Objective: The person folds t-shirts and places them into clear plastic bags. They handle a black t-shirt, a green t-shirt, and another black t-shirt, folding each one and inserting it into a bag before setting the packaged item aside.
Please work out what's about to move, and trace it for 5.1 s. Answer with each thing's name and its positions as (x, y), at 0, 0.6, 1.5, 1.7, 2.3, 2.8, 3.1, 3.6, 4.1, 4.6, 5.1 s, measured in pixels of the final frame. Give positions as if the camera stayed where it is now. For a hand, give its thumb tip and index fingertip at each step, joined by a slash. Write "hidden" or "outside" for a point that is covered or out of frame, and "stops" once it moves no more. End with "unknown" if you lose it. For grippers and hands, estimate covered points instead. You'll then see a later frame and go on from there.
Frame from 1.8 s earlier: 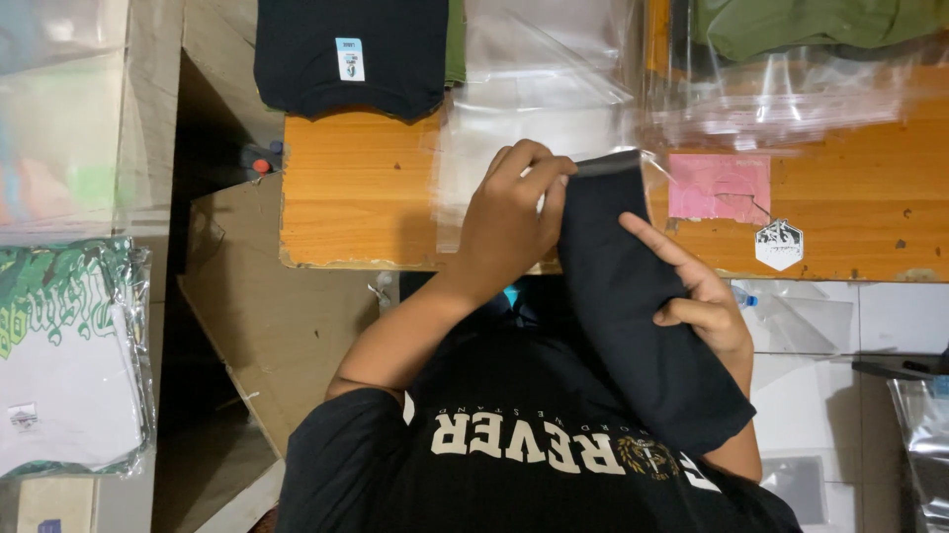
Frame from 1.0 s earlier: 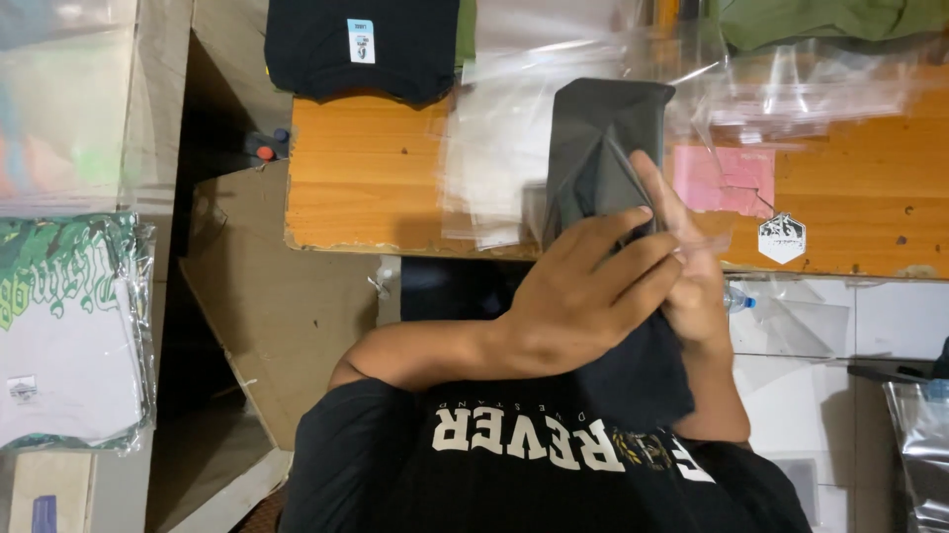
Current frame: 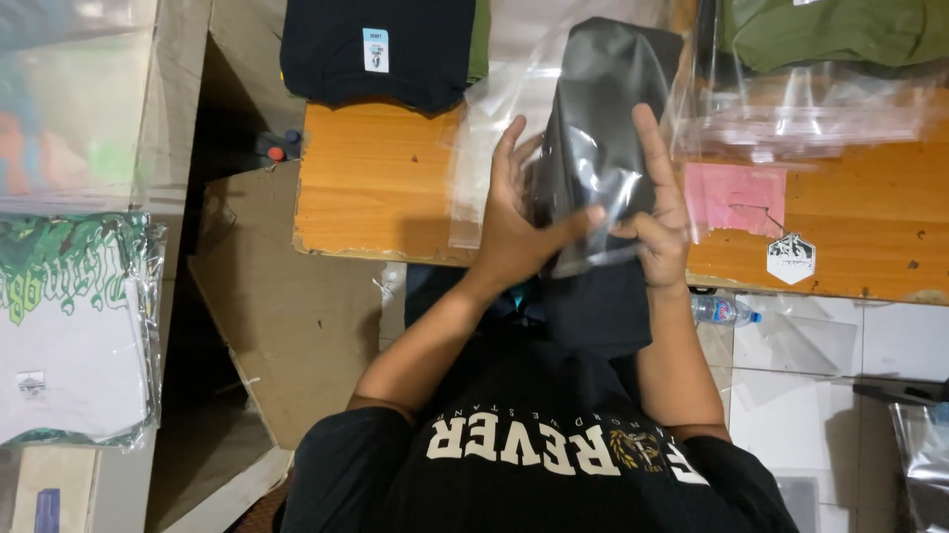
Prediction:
folded black t-shirt: (605, 190) (625, 153) (604, 163) (610, 156) (586, 216) (589, 210) (608, 198) (608, 206) (608, 207) (611, 202) (609, 198)
clear plastic bag: (593, 126) (626, 138) (611, 159) (615, 172) (592, 202) (590, 186) (592, 179) stops
left hand: (595, 212)/(518, 115) (618, 233)/(571, 130) (596, 247)/(547, 95) (589, 284)/(541, 145) (518, 148)/(516, 128) (521, 128)/(519, 113) (507, 136)/(505, 121) (511, 141)/(513, 124) (504, 145)/(505, 126) (507, 148)/(504, 126) (492, 138)/(493, 127)
right hand: (604, 234)/(627, 120) (630, 183)/(696, 75) (622, 207)/(642, 87) (625, 192)/(651, 69) (600, 234)/(582, 142) (571, 212)/(595, 126) (578, 223)/(574, 176) (568, 201)/(569, 108) (554, 192)/(559, 122) (577, 184)/(582, 119) (521, 186)/(510, 140)

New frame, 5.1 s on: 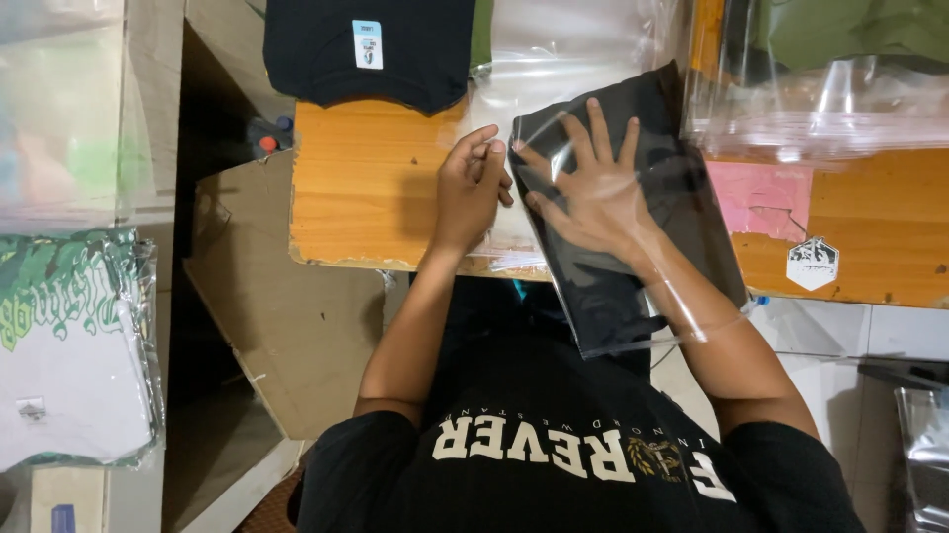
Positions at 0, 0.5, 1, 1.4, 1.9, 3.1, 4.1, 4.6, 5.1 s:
folded black t-shirt: (623, 210) (622, 209) (632, 218) (630, 220) (630, 222) (573, 206) (619, 224) (692, 53) (684, 31)
clear plastic bag: (608, 185) (610, 184) (621, 194) (619, 196) (621, 199) (574, 181) (616, 212) (690, 63) (682, 41)
left hand: (498, 145)/(498, 130) (512, 137)/(491, 121) (525, 131)/(479, 95) (512, 144)/(463, 103) (513, 138)/(474, 96) (494, 285)/(526, 272) (459, 216)/(488, 210) unknown
right hand: (529, 196)/(517, 146) (528, 193)/(521, 139) (543, 242)/(596, 155) (546, 246)/(622, 169) (564, 246)/(648, 169) (654, 299)/(637, 280) (760, 258)/(771, 256) outside outside

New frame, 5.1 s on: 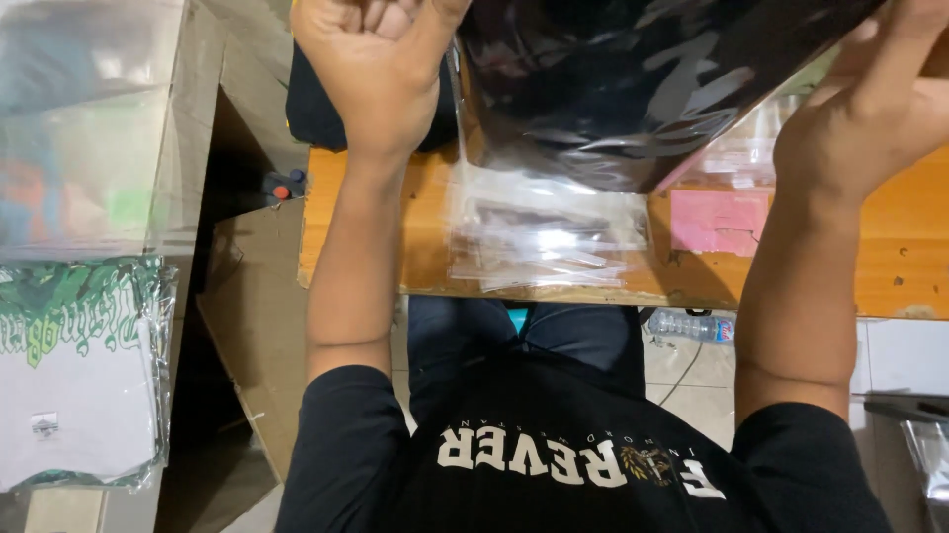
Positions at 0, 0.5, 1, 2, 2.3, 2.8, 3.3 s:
folded black t-shirt: (623, 67) (629, 41) (619, 40) (616, 37) (606, 62) (550, 49) (573, 69)
clear plastic bag: (623, 74) (619, 65) (612, 55) (615, 45) (608, 50) (550, 49) (579, 80)

